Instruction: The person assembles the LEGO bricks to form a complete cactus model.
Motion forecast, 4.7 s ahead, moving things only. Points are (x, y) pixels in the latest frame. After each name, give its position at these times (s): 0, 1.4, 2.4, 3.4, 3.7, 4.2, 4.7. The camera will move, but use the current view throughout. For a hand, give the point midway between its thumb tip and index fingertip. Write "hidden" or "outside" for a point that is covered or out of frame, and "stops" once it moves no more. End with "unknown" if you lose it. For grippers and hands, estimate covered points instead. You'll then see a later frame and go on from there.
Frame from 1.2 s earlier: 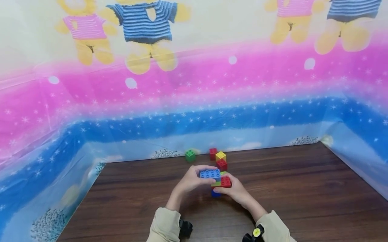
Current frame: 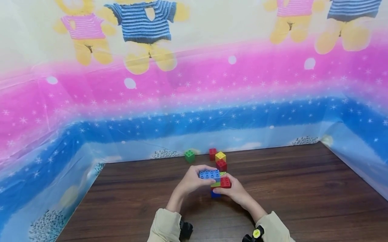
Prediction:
left hand: (211, 172) (212, 173) (212, 173) (208, 167) (194, 159) (183, 152) (184, 152)

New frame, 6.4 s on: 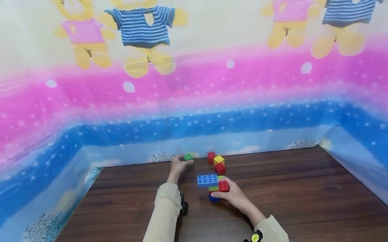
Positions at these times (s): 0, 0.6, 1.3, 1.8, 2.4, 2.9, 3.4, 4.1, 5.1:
green square brick: (188, 159) (189, 161) (188, 161) (188, 160) (191, 161) (190, 163) (191, 166) (195, 172) (196, 173)
left hand: (185, 156) (186, 159) (185, 159) (188, 157) (192, 157) (190, 158) (191, 163) (196, 169) (197, 170)

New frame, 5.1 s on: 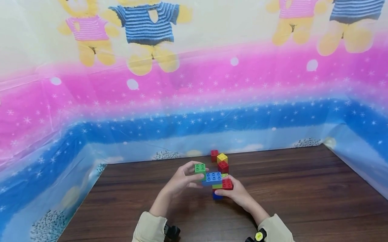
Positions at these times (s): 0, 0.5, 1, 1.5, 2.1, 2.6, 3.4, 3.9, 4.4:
right hand: (213, 180) (213, 180) (213, 180) (213, 180) (213, 180) (213, 180) (213, 180) (219, 172) (223, 171)

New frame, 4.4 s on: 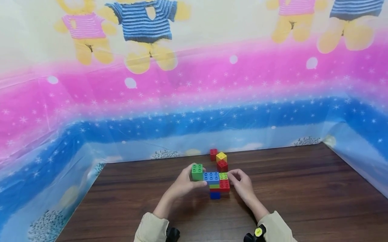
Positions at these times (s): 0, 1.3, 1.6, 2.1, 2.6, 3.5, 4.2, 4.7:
right hand: (222, 170) (217, 175) (218, 175) (220, 171) (219, 168) (216, 176) stops

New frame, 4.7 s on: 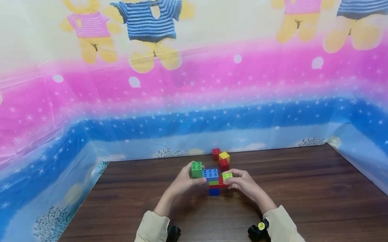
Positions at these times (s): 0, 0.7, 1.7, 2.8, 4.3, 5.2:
right hand: (219, 174) (219, 175) (219, 176) (220, 177) (226, 163) (219, 160)

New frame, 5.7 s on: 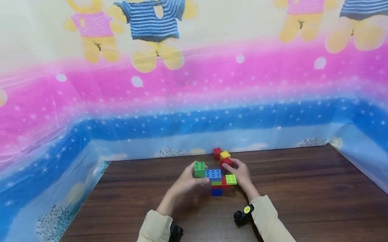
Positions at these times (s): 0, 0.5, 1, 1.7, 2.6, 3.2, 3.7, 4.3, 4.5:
red square brick: (227, 163) (230, 164) (231, 166) (236, 164) (239, 166) (238, 168) (236, 171) stops
right hand: (222, 160) (227, 159) (225, 160) (231, 156) (232, 160) (229, 163) (228, 165) stops

